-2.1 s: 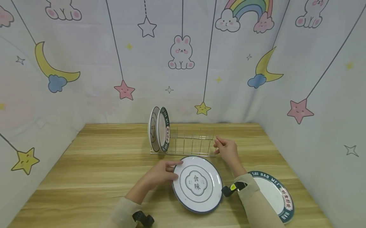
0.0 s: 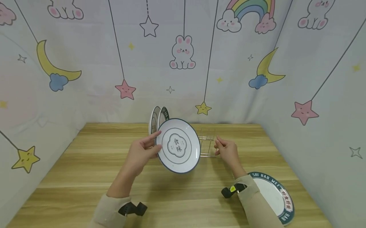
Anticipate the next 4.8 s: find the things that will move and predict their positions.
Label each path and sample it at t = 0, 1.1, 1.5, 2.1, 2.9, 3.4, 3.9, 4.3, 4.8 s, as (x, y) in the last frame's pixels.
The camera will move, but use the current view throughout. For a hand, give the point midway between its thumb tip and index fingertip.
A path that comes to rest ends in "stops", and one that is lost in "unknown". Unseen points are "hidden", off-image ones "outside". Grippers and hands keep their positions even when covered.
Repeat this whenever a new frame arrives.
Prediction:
white plate with thin blue rim and Chinese characters: (178, 146) (165, 125) (163, 123) (165, 122) (167, 126) (170, 130) stops
left hand: (159, 138) (150, 126) (150, 125) (154, 125) (157, 126) (161, 129) (163, 130) stops

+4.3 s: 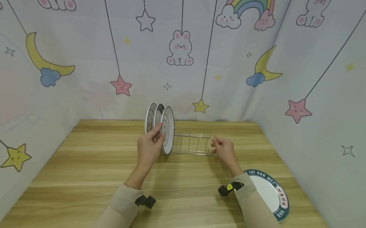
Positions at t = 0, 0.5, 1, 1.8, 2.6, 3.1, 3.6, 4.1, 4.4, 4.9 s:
left hand: (161, 129) (162, 130) (164, 132) (165, 137) (147, 127) (139, 127) (139, 131) (142, 135) (144, 135) (146, 135)

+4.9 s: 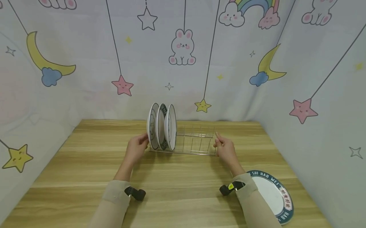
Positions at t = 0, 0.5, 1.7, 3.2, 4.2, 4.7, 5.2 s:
right hand: (212, 135) (212, 135) (213, 136) (227, 145) (236, 162) (241, 169) (241, 173)

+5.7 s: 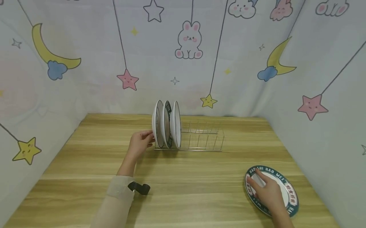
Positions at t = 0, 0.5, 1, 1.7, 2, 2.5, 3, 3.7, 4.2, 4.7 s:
white plate with teal lettered rim: (272, 192) (269, 189) (264, 187) (257, 179) (255, 179) (254, 178) (253, 173) (250, 168) (249, 163) (248, 159)
right hand: (247, 172) (244, 172) (238, 175) (232, 181) (232, 183) (231, 183) (234, 177) (236, 170) (241, 162) (246, 154)

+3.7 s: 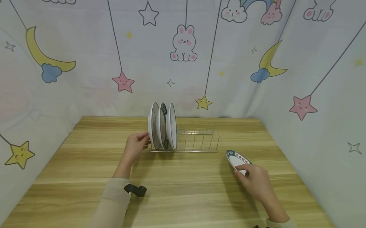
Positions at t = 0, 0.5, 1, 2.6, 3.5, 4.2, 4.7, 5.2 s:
white plate with teal lettered rim: (244, 167) (243, 162) (242, 158) (217, 135) (198, 126) (189, 125) (187, 127) (185, 129)
right hand: (231, 169) (236, 161) (240, 153) (221, 131) (203, 120) (193, 119) (189, 121) (186, 123)

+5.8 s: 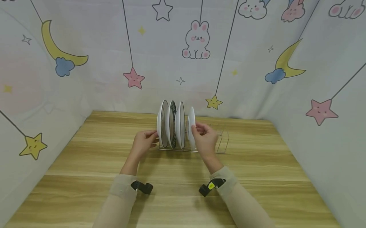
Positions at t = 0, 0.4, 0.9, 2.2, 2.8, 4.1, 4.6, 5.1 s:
right hand: (190, 125) (186, 127) (184, 129) (199, 129) (215, 132) (224, 137) (225, 139) (226, 143)

